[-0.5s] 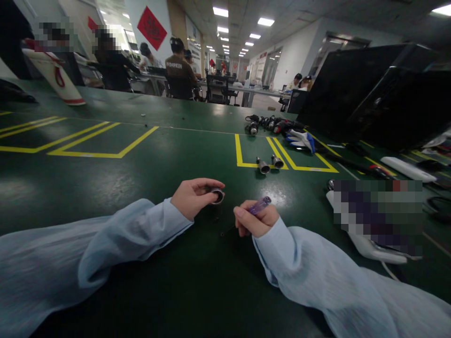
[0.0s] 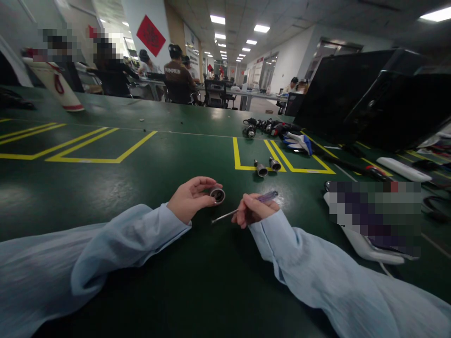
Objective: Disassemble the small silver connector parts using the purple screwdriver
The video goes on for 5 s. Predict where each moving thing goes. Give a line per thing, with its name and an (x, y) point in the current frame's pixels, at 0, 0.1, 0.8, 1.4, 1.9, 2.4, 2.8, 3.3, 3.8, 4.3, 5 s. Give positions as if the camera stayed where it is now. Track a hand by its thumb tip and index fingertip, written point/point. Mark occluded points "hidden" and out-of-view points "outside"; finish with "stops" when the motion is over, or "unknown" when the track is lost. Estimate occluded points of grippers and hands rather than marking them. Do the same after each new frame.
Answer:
silver connector housing: (217, 195) (218, 195) (216, 200) (216, 201) (211, 206) (212, 206) (214, 205) (220, 204) stops
purple screwdriver: (247, 207) (256, 201) (243, 218) (241, 221) (247, 207) (245, 207) (252, 203) (253, 216) (234, 240) (236, 233) (236, 236)
left hand: (219, 200)/(216, 185) (220, 199)/(217, 187) (221, 199)/(220, 191) (220, 199)/(224, 192) (218, 205)/(215, 194) (220, 206)/(217, 195) (216, 209)/(217, 193) (218, 212)/(219, 193) (217, 209)/(214, 200) stops
right hand: (243, 195)/(240, 212) (247, 196)/(241, 205) (229, 215)/(225, 218) (228, 218)/(224, 220) (233, 200)/(232, 214) (232, 201)/(230, 214) (240, 196)/(238, 210) (237, 212)/(233, 223) (219, 234)/(218, 236) (223, 231)/(219, 233) (226, 231)/(221, 234)

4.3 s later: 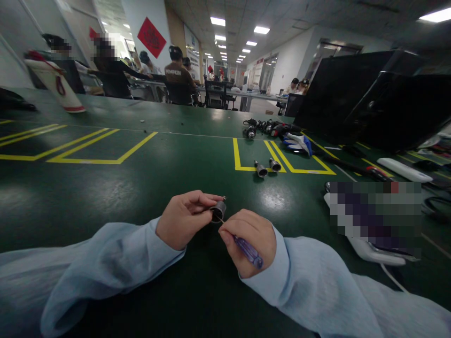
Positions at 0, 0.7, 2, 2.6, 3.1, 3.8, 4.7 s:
purple screwdriver: (237, 239) (237, 242) (247, 218) (234, 247) (233, 244) (235, 236) (236, 235)
right hand: (224, 237)/(220, 239) (226, 237)/(222, 240) (235, 216)/(228, 222) (223, 239)/(216, 242) (220, 242)/(213, 239) (233, 238)/(223, 240) (229, 236)/(219, 235)

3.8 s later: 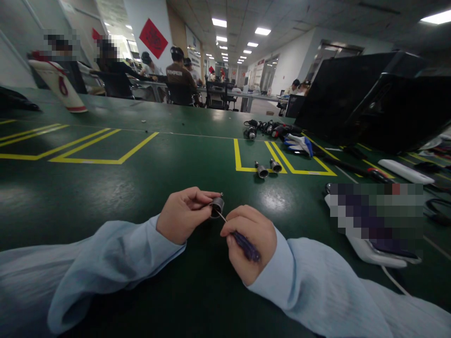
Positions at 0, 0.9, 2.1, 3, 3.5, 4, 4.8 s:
silver connector housing: (216, 207) (216, 206) (216, 206) (216, 203) (184, 151) (208, 162) (218, 196)
purple screwdriver: (236, 236) (237, 234) (241, 229) (237, 230) (241, 183) (244, 188) (246, 213)
left hand: (218, 209)/(210, 206) (217, 210)/(209, 206) (217, 209)/(210, 203) (216, 207)/(207, 201) (191, 155)/(187, 148) (217, 169)/(214, 156) (230, 203)/(224, 202)
right hand: (234, 238)/(224, 239) (231, 235)/(221, 234) (235, 231)/(228, 232) (232, 233)/(223, 232) (233, 180)/(231, 181) (248, 170)/(246, 184) (239, 212)/(235, 217)

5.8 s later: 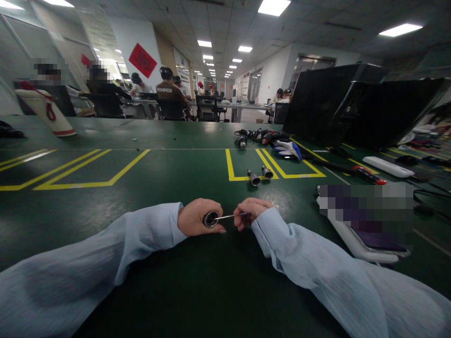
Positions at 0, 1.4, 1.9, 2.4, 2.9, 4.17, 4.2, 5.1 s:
purple screwdriver: (241, 215) (242, 226) (240, 215) (241, 216) (241, 216) (246, 219) stops
left hand: (223, 232)/(217, 224) (224, 231)/(218, 225) (225, 227)/(215, 221) (225, 228)/(215, 220) (226, 221)/(215, 216) (226, 233)/(219, 225) (226, 233)/(219, 225) (225, 221)/(217, 217)
right hand: (238, 206)/(237, 213) (233, 221)/(232, 232) (238, 205)/(237, 213) (235, 206)/(235, 216) (235, 208)/(232, 217) (237, 213)/(236, 225) (238, 212)/(237, 223) (237, 209)/(235, 219)

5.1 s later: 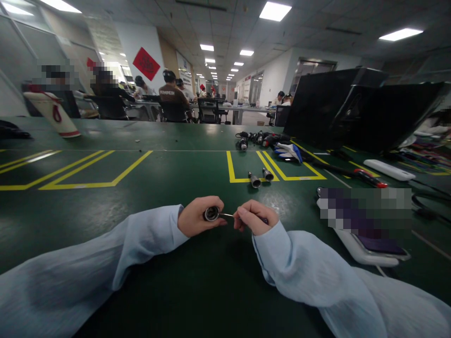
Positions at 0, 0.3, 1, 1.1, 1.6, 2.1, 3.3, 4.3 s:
silver connector housing: (211, 213) (210, 214) (209, 199) (206, 193) (168, 161) (205, 186) (222, 216) hidden
purple screwdriver: (245, 218) (241, 214) (246, 206) (245, 205) (243, 205) (249, 205) (255, 220) (256, 214)
left hand: (226, 222)/(218, 217) (226, 223)/(217, 218) (214, 200)/(217, 204) (208, 193)/(213, 195) (176, 160)/(174, 155) (204, 185)/(210, 186) (218, 226)/(230, 217) (219, 243)/(224, 221)
right hand: (237, 209)/(235, 219) (238, 204)/(237, 213) (246, 199)/(245, 206) (246, 197)/(246, 203) (243, 195)/(243, 201) (252, 194)/(252, 202) (243, 212)/(244, 224) (244, 196)/(253, 213)

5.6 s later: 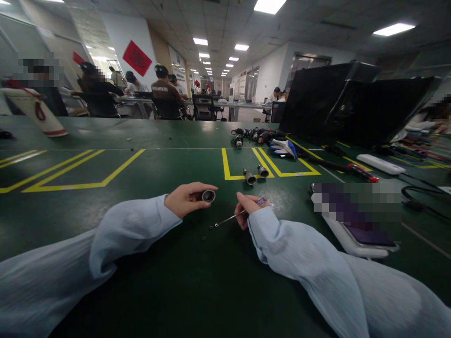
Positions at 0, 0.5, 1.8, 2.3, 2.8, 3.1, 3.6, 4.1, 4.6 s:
purple screwdriver: (245, 211) (239, 211) (234, 221) (236, 220) (232, 212) (231, 216) (230, 217) (230, 226) (231, 223)
left hand: (210, 205)/(217, 190) (213, 206)/(216, 192) (210, 199)/(213, 191) (209, 198)/(207, 188) (211, 201)/(211, 192) (212, 199)/(210, 193) (213, 199)/(212, 194) (208, 196)/(209, 190) (208, 199)/(210, 189)
right hand: (236, 190)/(237, 212) (226, 205)/(225, 215) (221, 210)/(224, 227) (223, 207)/(225, 226) (222, 208)/(221, 214) (219, 212)/(219, 218) (219, 214)/(219, 220) (214, 213)/(221, 233) (217, 210)/(223, 230)

